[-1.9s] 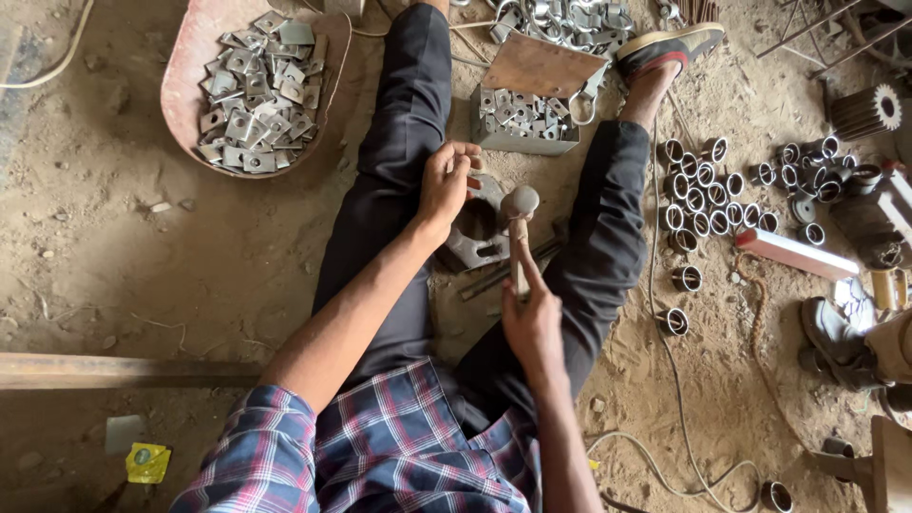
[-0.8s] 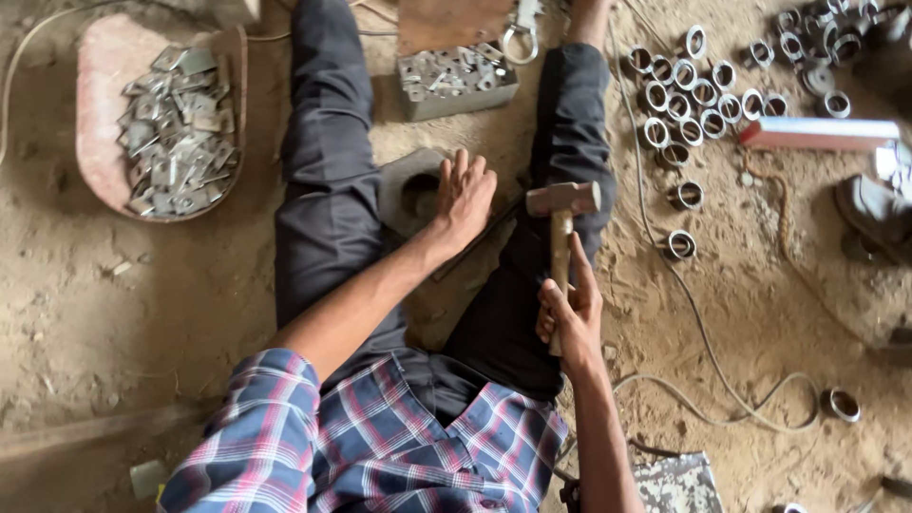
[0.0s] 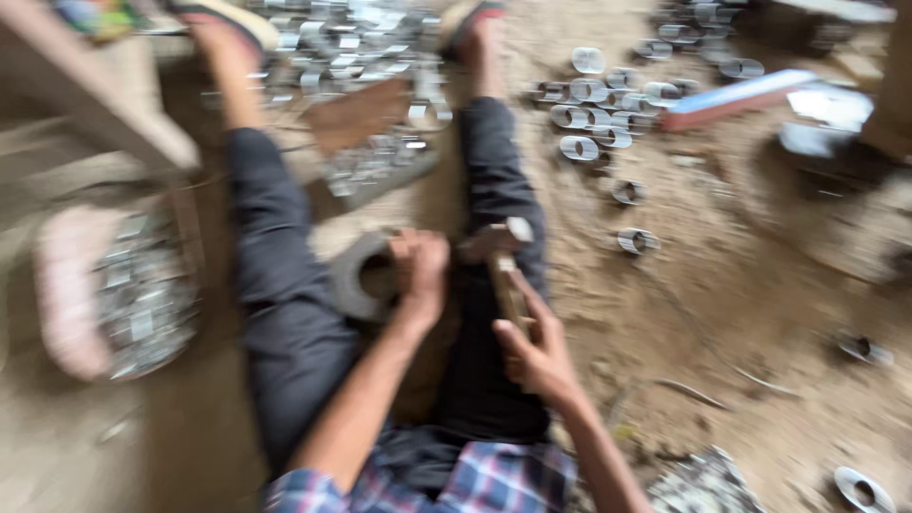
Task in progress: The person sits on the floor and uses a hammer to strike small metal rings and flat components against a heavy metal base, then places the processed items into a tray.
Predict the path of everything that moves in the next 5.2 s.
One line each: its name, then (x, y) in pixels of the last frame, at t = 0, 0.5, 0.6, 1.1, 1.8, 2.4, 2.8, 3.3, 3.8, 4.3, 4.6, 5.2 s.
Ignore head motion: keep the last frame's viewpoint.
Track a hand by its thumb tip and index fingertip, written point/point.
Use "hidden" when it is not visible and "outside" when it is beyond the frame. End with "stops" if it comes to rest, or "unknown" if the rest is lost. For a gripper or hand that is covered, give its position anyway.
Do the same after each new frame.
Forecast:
wooden-handled hammer: (503, 265) (499, 262) (498, 261) (492, 265) (486, 262) (475, 266) (424, 222) (415, 275) (447, 247) stops
left hand: (434, 243)/(434, 243) (420, 249)/(423, 241) (419, 250)/(423, 239) (422, 248)/(423, 242) (407, 276)/(400, 259) (370, 255)/(379, 249) (343, 242)/(344, 229) (349, 243)/(355, 232) (416, 268)/(397, 239) (409, 272)/(398, 248) (411, 270)/(397, 246) (403, 263)/(406, 238)
right hand: (499, 329)/(516, 273) (491, 319)/(507, 267) (492, 320)/(508, 266) (485, 321)/(502, 269) (485, 318)/(505, 265) (466, 327)/(492, 267) (446, 293)/(446, 236) (439, 330)/(430, 282) (439, 311)/(474, 250) (435, 303)/(463, 258) stops

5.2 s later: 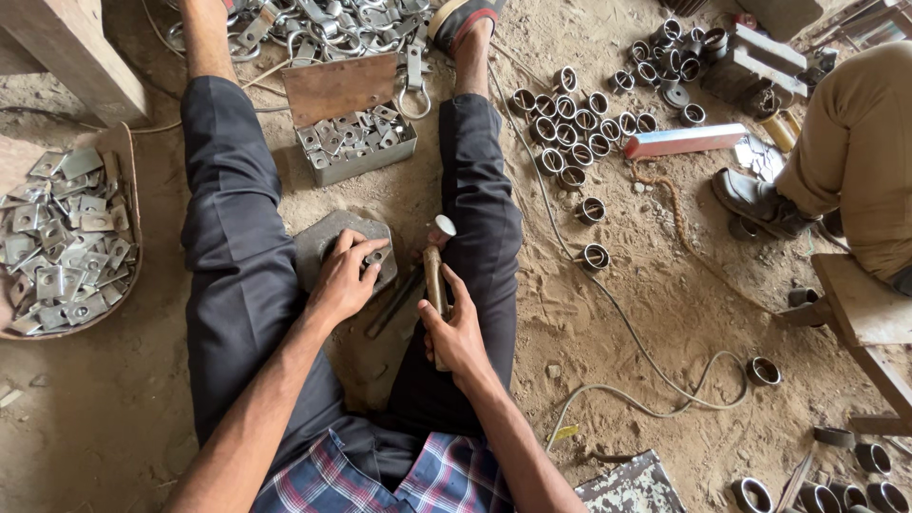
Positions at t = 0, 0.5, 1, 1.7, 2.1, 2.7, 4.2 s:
wooden-handled hammer: (432, 258) (431, 259) (433, 258) (437, 258) (439, 251) (438, 252) (462, 248)
small flat metal plate with hole: (375, 258) (376, 256) (377, 253) (375, 248) (381, 242) (381, 243) (393, 240)
left hand: (379, 265)/(385, 239) (379, 265)/(382, 239) (379, 263)/(377, 235) (367, 256)/(371, 231) (370, 252)/(367, 225) (369, 252)/(366, 231) (380, 248)/(370, 215)
right hand: (417, 305)/(442, 264) (419, 303)/(442, 264) (420, 303)/(444, 264) (421, 304)/(444, 264) (421, 299)/(443, 260) (419, 299)/(441, 260) (478, 321)/(528, 289)

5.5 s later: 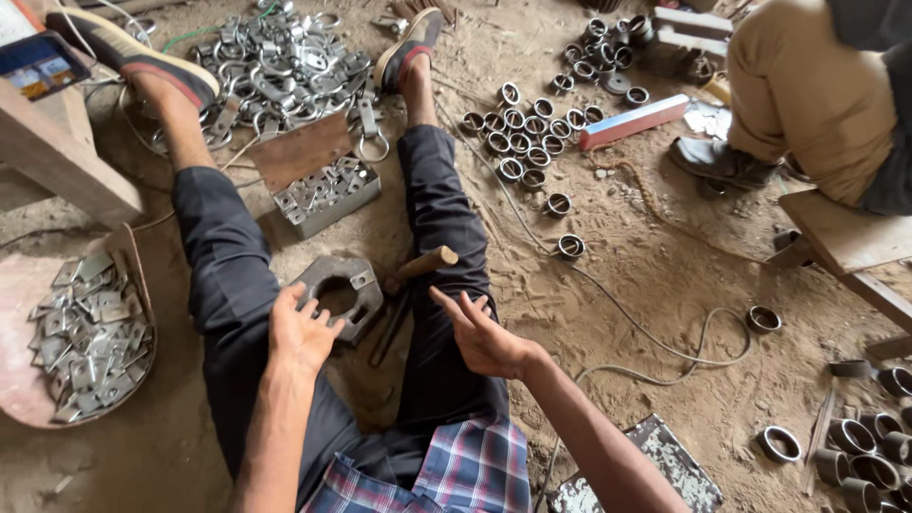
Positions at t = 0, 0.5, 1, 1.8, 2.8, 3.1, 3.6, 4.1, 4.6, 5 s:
left hand: (294, 286)/(297, 296) (169, 336)/(269, 305) (178, 312)/(269, 283) (179, 312)/(268, 285) (169, 326)/(259, 297) (170, 324)/(259, 295) (199, 307)/(268, 295) (197, 313)/(264, 299) (184, 325)/(254, 312) (289, 314)/(280, 292)
right hand: (462, 331)/(446, 302) (422, 333)/(425, 294) (442, 312)/(455, 272) (444, 308)/(455, 328) (394, 315)/(380, 318) (389, 298)/(377, 300) (421, 346)/(390, 340) (373, 324)/(360, 318) (474, 313)/(430, 297) (525, 313)/(520, 317)

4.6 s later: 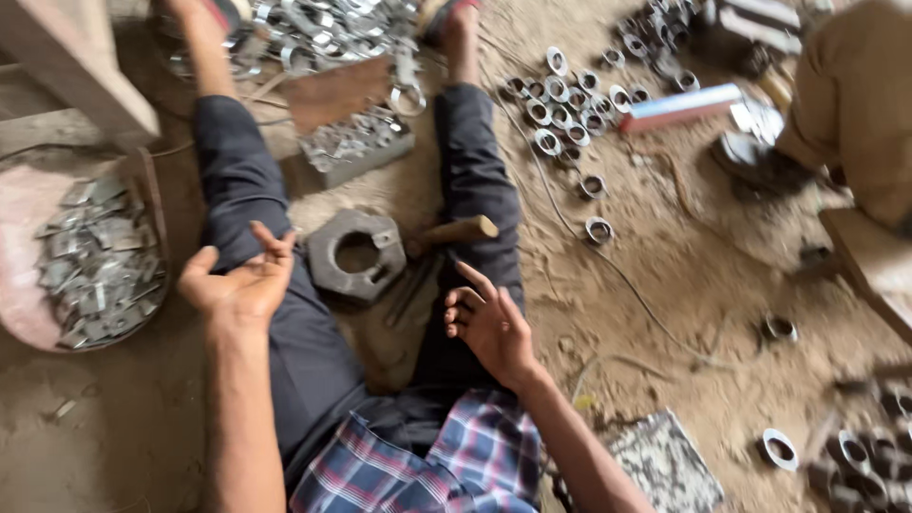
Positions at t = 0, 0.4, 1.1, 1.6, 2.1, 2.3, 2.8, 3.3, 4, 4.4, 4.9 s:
left hand: (207, 247)/(275, 246) (315, 255)/(308, 231) (354, 281)/(335, 247) (385, 302)/(367, 260) (377, 303)/(354, 258) (377, 302)/(356, 252) (371, 320)/(359, 257) stops
right hand: (505, 288)/(460, 264) (551, 298)/(544, 300) (494, 304)/(515, 270) (474, 313)/(494, 270) (472, 309)/(491, 268) (472, 309)/(491, 267) (471, 311)/(491, 269) stops

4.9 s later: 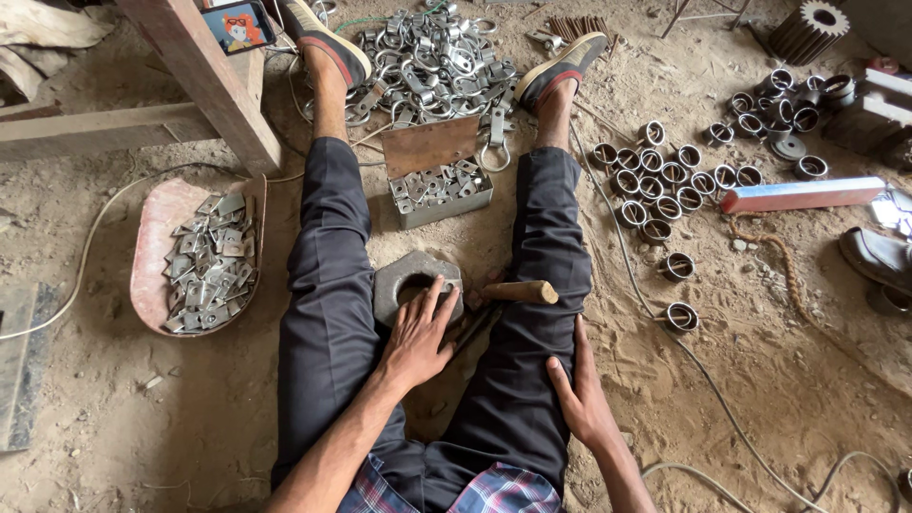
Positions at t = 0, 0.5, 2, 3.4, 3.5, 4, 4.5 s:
wooden-handled hammer: (509, 291) (509, 291) (509, 291) (509, 291) (509, 291) (526, 300) (503, 293)
left hand: (449, 346)/(453, 286) (451, 347)/(454, 287) (461, 291)/(462, 281) (455, 291)/(451, 277) (451, 287)/(446, 274) (435, 274)/(441, 267) (434, 288)/(435, 272)
right hand: (551, 359)/(583, 320) (554, 361)/(584, 321) (556, 347)/(587, 307) (475, 389)/(464, 358) (441, 326)/(427, 291) (518, 301)/(523, 284) (515, 309)/(522, 277)

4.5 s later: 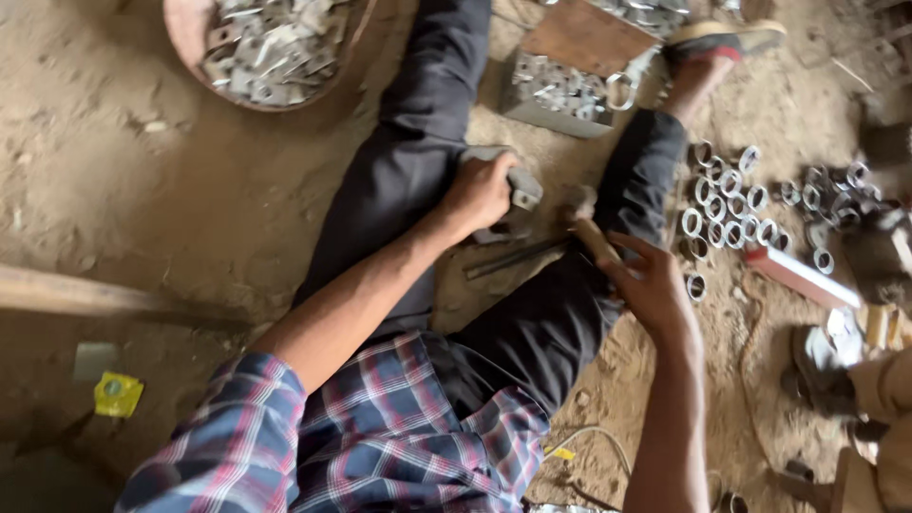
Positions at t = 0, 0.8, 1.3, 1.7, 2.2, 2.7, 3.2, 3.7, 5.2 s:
wooden-handled hammer: (587, 232) (558, 210) (589, 221) (563, 210) (578, 214) (637, 233) (616, 235) (614, 234) (563, 205)
small flat metal plate with hole: (524, 200) (524, 200) (524, 200) (524, 200) (524, 200) (545, 188) (539, 199) (539, 201) hidden
left hand: (502, 178)/(514, 162) (496, 158)/(518, 146) (496, 161)/(523, 146) (506, 160)/(529, 148) (523, 173)/(538, 161) (538, 197)/(538, 188) (523, 189)/(526, 171) (537, 178)/(534, 158) (513, 163)/(520, 149)
right hand: (598, 258)/(613, 229) (551, 257)/(570, 218) (565, 261)/(597, 231) (552, 257)/(573, 212) (564, 256)/(593, 222) (598, 275)/(642, 251) (586, 276)/(627, 249) (582, 273)/(623, 249) (555, 250)/(576, 211)

